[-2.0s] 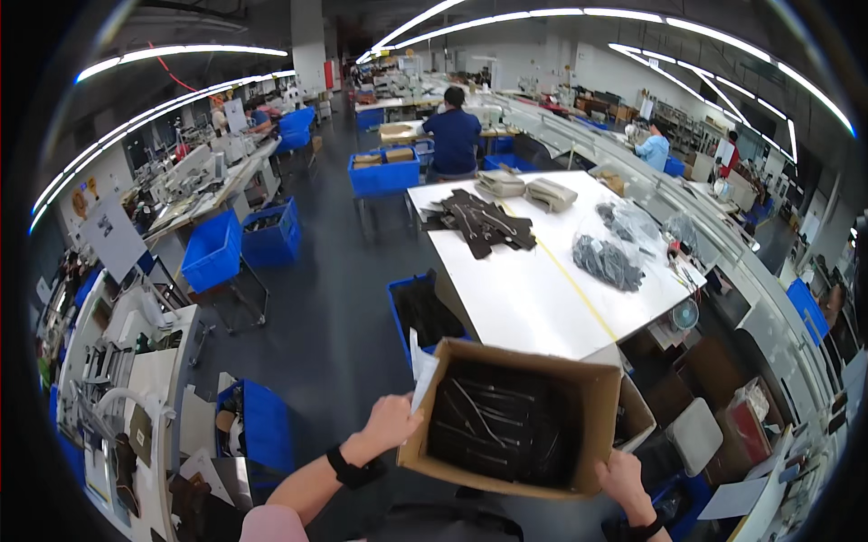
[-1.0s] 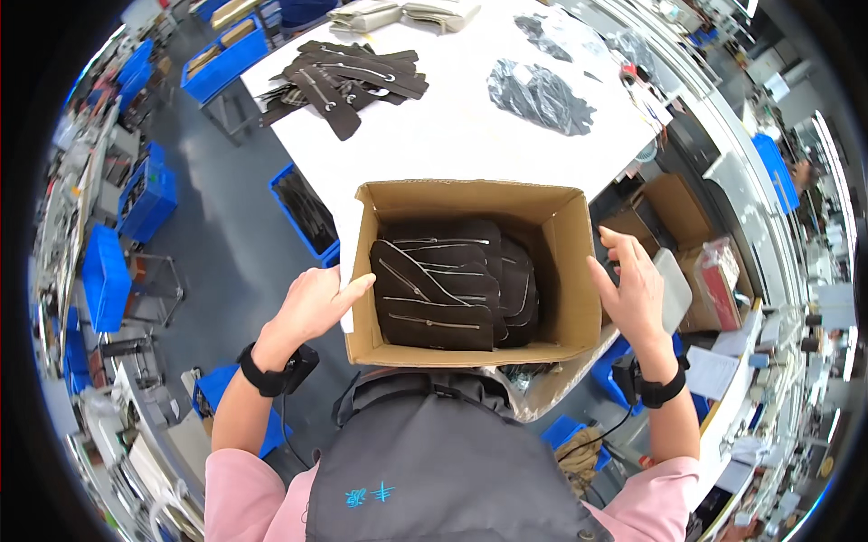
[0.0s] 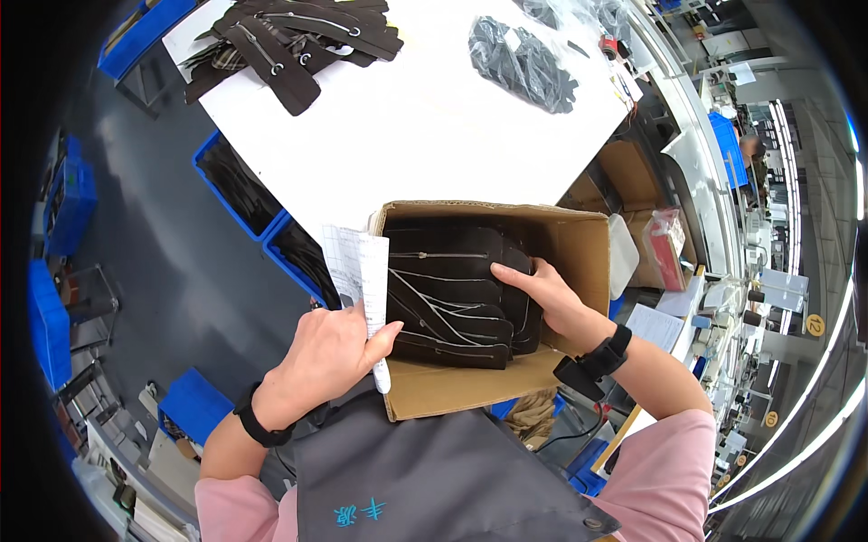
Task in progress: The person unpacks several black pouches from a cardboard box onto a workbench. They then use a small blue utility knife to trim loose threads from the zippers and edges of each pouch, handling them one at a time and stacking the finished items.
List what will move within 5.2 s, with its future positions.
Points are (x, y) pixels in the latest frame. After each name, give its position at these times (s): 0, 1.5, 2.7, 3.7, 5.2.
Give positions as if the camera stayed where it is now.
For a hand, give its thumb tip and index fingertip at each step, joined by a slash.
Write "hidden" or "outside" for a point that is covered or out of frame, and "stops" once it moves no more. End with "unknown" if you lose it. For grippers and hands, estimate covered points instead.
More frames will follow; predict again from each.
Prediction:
open cardboard box: (488, 305) (386, 304) (371, 303) (340, 308) (374, 301)
stack of black zippered pouches: (481, 287) (557, 174) (486, 141) stops
left hand: (398, 329)/(367, 329) (242, 338)/(236, 317) (261, 344)/(245, 319) (268, 345)/(255, 309) (266, 340)/(258, 307)
right hand: (496, 266)/(509, 263) (674, 252)/(676, 192) (459, 304)/(446, 248) (391, 305)/(396, 227) (386, 349)/(379, 309)

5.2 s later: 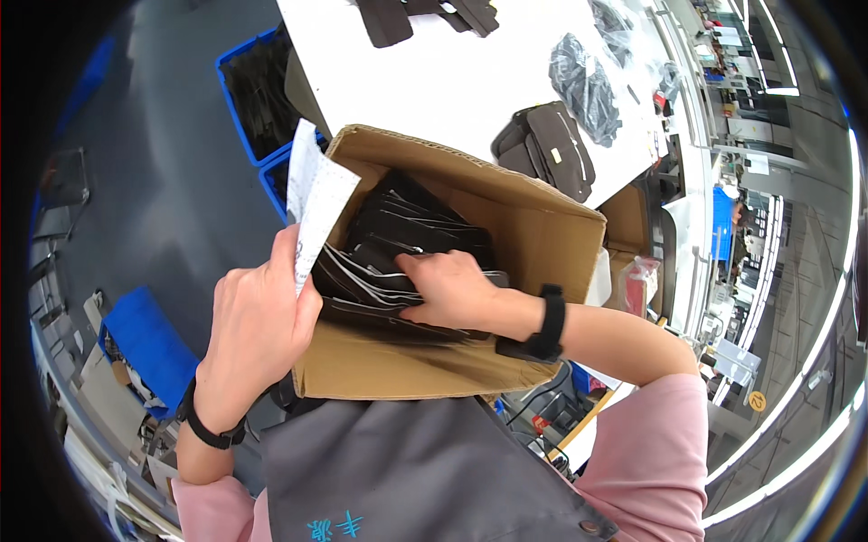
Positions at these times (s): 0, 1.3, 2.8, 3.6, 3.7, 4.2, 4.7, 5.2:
open cardboard box: (445, 264) (447, 258) (458, 259) (300, 254) (282, 255) (389, 253) (441, 373) (477, 464)
stack of black zippered pouches: (387, 291) (535, 144) stops
stack of black zippered pouches: (418, 220) (418, 220) (411, 272) (568, 176) (506, 162) (499, 172) stops
left hand: (298, 277)/(297, 236) (284, 261)/(270, 236) (311, 256)/(307, 223) (155, 389)/(142, 364) (163, 427)/(148, 405) (199, 362)/(181, 328) (307, 309)/(307, 274) (433, 437)/(455, 416)
right hand: (407, 316)/(409, 273) (569, 153)/(591, 128) (457, 318)/(458, 272) (575, 187)/(584, 167) (517, 177)/(542, 151) (568, 269)/(553, 235) (495, 425)/(502, 402) (460, 508)/(466, 497)

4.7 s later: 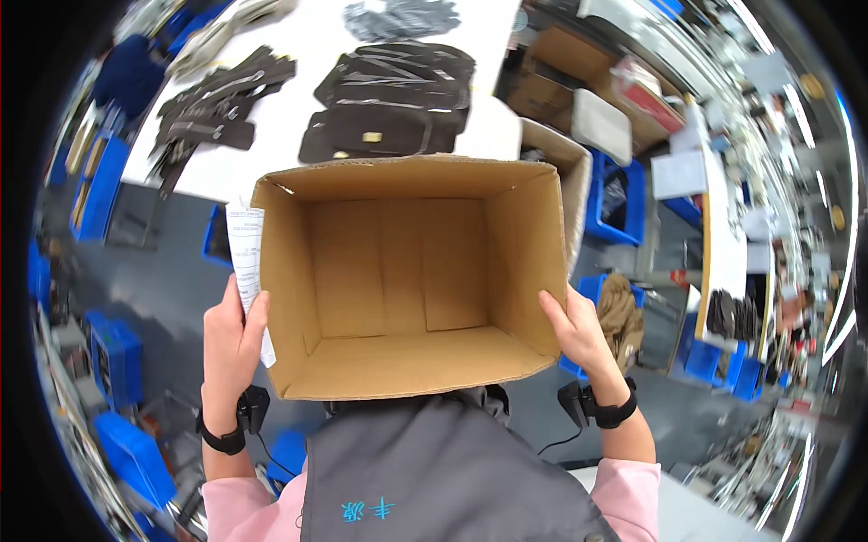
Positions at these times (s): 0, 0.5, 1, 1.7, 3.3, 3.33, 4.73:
open cardboard box: (410, 278) (589, 355) (629, 412) (659, 462) (744, 419) (745, 417) (763, 354)
left hand: (261, 295)/(260, 280) (486, 348)/(493, 313) (643, 462)/(662, 444) (721, 515)/(729, 523) (742, 396)/(742, 390) (743, 395)/(742, 389) (761, 365)/(758, 356)
right hand: (544, 296)/(541, 271) (622, 414)/(625, 399) (624, 469)/(622, 462) (629, 508)/(625, 505) (728, 450)/(728, 448) (729, 449)/(730, 447) (758, 377)/(756, 372)

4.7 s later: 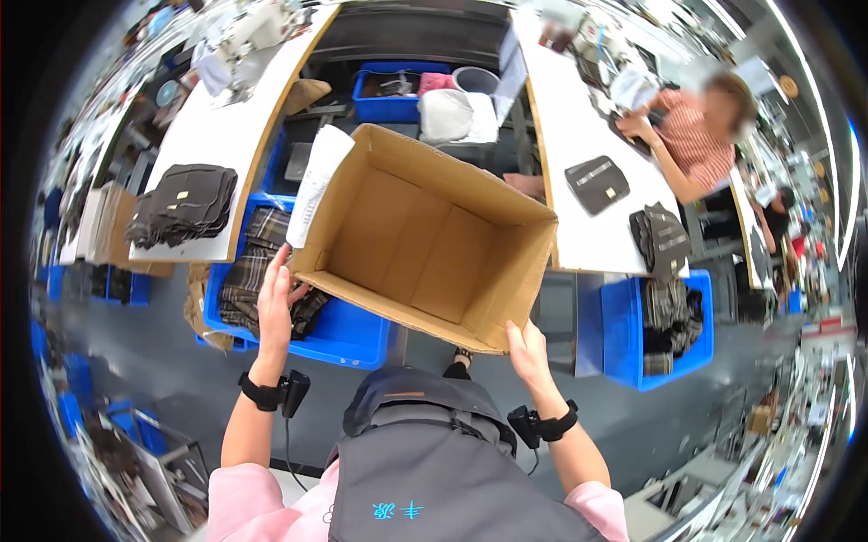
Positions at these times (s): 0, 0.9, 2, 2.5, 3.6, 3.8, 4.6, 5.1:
open cardboard box: (425, 237) (331, 191) (278, 199) (278, 199) (278, 199) (278, 199) hidden hidden
left hand: (285, 268)/(288, 246) (317, 453)/(308, 448) (255, 487)/(249, 481) (197, 480)/(194, 475) (102, 378)/(101, 374) (91, 351)/(90, 346) (89, 252)/(89, 250) (86, 240)/(87, 246)
right hand: (511, 322)/(511, 307) (389, 247)/(390, 244) (182, 357)/(184, 351) (159, 416)/(160, 414) (84, 335)/(86, 334) (81, 314)/(83, 312) (104, 197)/(105, 196) (107, 162)/(109, 162)

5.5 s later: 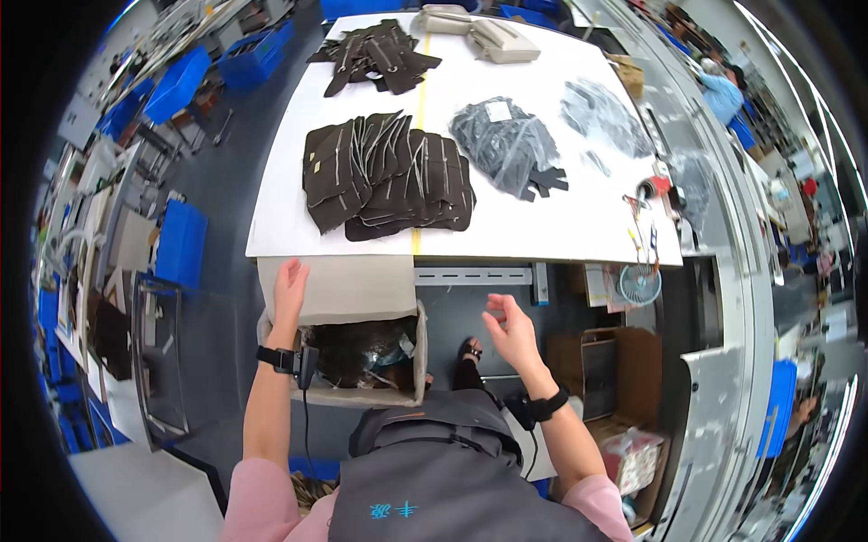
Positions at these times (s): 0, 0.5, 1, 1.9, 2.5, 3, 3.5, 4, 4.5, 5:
small blue thread snips: (652, 240) (652, 240) (652, 240) (652, 240) (655, 230) (669, 222) (509, 123) (414, 144) (419, 157) (415, 147)
left hand: (304, 268)/(295, 260) (308, 276)/(293, 271) (316, 185)/(298, 185) (343, 206)/(325, 203) (369, 211)/(347, 217) (416, 210)/(382, 211) (395, 192)/(379, 182) (407, 189)/(396, 171) (405, 188)/(402, 183) (405, 188)/(402, 187)
right hand: (484, 315)/(492, 298) (474, 229)/(483, 224) (456, 217)/(467, 215) (575, 229)/(579, 232) (645, 233)/(654, 232) (659, 225)/(667, 232) (512, 139)/(507, 137) (432, 157)/(428, 154) (424, 175)/(434, 171) (426, 164)/(431, 153)

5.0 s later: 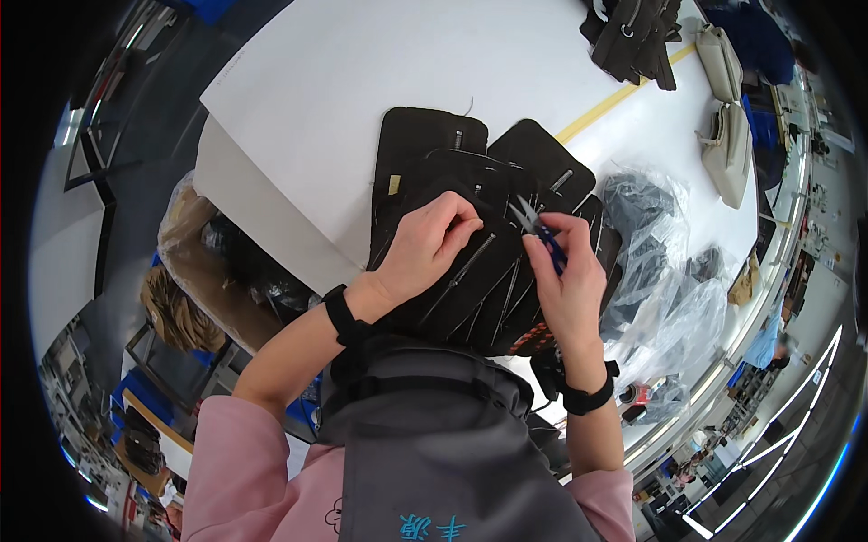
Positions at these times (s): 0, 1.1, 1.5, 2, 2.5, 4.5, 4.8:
single black zippered pouch: (450, 264) (445, 261) (482, 227) (534, 210) (624, 207) stops
small blue thread snips: (540, 230) (542, 230) (599, 237) (651, 245) (699, 260) (460, 252) (531, 222)
left hand: (471, 225)/(469, 219) (395, 207)/(397, 205) (327, 210)/(315, 183) (421, 226)/(421, 191) (443, 237)/(445, 193) (428, 215)/(426, 204) (290, 237)/(284, 210)
right hand: (525, 240)/(547, 229) (518, 240)/(541, 236) (568, 224)/(577, 241) (634, 224)/(636, 238) (689, 248)/(681, 254) (475, 253)/(481, 242) (531, 225)/(546, 213)

